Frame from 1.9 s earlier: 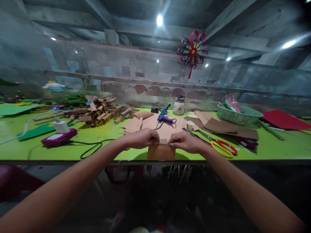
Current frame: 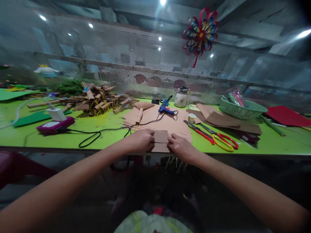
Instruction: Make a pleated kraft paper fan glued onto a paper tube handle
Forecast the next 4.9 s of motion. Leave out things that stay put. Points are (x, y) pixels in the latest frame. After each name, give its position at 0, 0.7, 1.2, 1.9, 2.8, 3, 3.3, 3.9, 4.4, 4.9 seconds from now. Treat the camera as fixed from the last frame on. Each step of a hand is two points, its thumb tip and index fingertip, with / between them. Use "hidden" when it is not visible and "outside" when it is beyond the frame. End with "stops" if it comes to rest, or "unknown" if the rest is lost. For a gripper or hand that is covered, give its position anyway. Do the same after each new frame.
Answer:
kraft paper sheet with pleats: (161, 140) (163, 140) (162, 142) (163, 132) (161, 137) stops
right hand: (169, 147)/(170, 149) (169, 139)/(167, 138) (167, 140)/(166, 141) (171, 125)/(167, 128) (168, 143)/(166, 146) (169, 143)/(166, 145) (168, 143)/(167, 144) (168, 144)/(167, 145) (168, 145)/(167, 145) (167, 144)/(163, 144)

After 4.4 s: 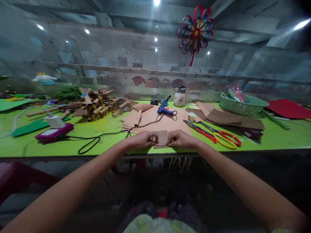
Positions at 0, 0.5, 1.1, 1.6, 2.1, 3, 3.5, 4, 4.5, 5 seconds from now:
left hand: (155, 143)/(157, 144) (156, 144)/(161, 146) (150, 147)/(160, 146) (145, 148)/(155, 147) unknown
right hand: (169, 146)/(167, 146) (167, 145)/(163, 145) (176, 148)/(165, 147) (181, 150)/(171, 148) (171, 147)/(167, 149) (170, 136)/(170, 139) (167, 143)/(165, 145) (167, 143)/(167, 145) (171, 144)/(169, 147) (169, 148)/(170, 149)

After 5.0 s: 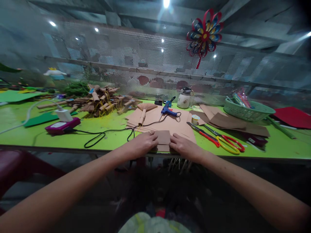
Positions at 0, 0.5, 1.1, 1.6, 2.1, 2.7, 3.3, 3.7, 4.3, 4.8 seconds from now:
left hand: (156, 147)/(156, 146) (163, 141)/(159, 141) (161, 144)/(159, 144) (157, 141)/(160, 144) (154, 132)/(155, 135) (157, 144)/(157, 147) (157, 143)/(157, 144) (156, 142)/(158, 145) stops
right hand: (172, 149)/(172, 149) (172, 150)/(171, 150) (174, 142)/(171, 142) (169, 141)/(167, 144) (175, 133)/(170, 136) (173, 145)/(170, 148) (172, 144)/(171, 146) (172, 144)/(170, 144) (171, 144)/(171, 146) (166, 144)/(170, 147)

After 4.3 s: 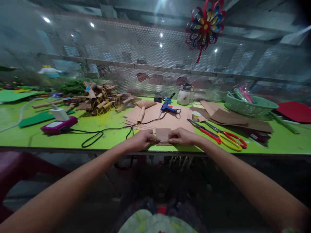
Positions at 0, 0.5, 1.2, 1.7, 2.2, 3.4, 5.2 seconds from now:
left hand: (156, 141)/(160, 142) (156, 142)/(160, 143) (152, 144)/(160, 144) (152, 145)/(161, 144) (153, 142)/(160, 144) (158, 149)/(158, 148) unknown
right hand: (171, 142)/(171, 144) (166, 142)/(170, 145) (167, 143)/(166, 143) (169, 142)/(166, 143) (169, 144)/(165, 144) (171, 149)/(161, 147) (171, 146)/(167, 148)

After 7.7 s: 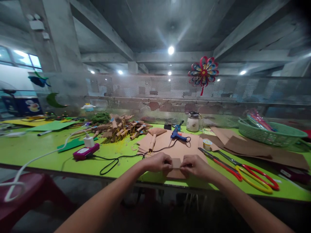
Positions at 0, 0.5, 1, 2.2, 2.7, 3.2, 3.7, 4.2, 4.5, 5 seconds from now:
right hand: (183, 169)/(183, 173) (182, 168)/(183, 171) (182, 169)/(182, 174) (185, 171)/(184, 172) (185, 173)/(182, 172) (186, 175)/(183, 175) (185, 177)/(186, 177) (185, 176)/(184, 175) (182, 169)/(183, 172) (183, 170)/(180, 172)

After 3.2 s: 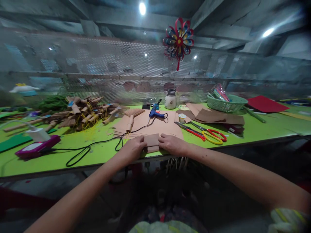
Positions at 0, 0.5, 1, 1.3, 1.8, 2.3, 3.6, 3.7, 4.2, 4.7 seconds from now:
left hand: (144, 148)/(146, 148) (146, 147)/(145, 151) (150, 147)/(148, 148) (150, 147)/(148, 147) (148, 147)/(147, 148) (149, 146)/(147, 147) (148, 148)/(146, 152) (149, 147)/(147, 151) (152, 149)/(152, 151) (155, 148)/(151, 150)

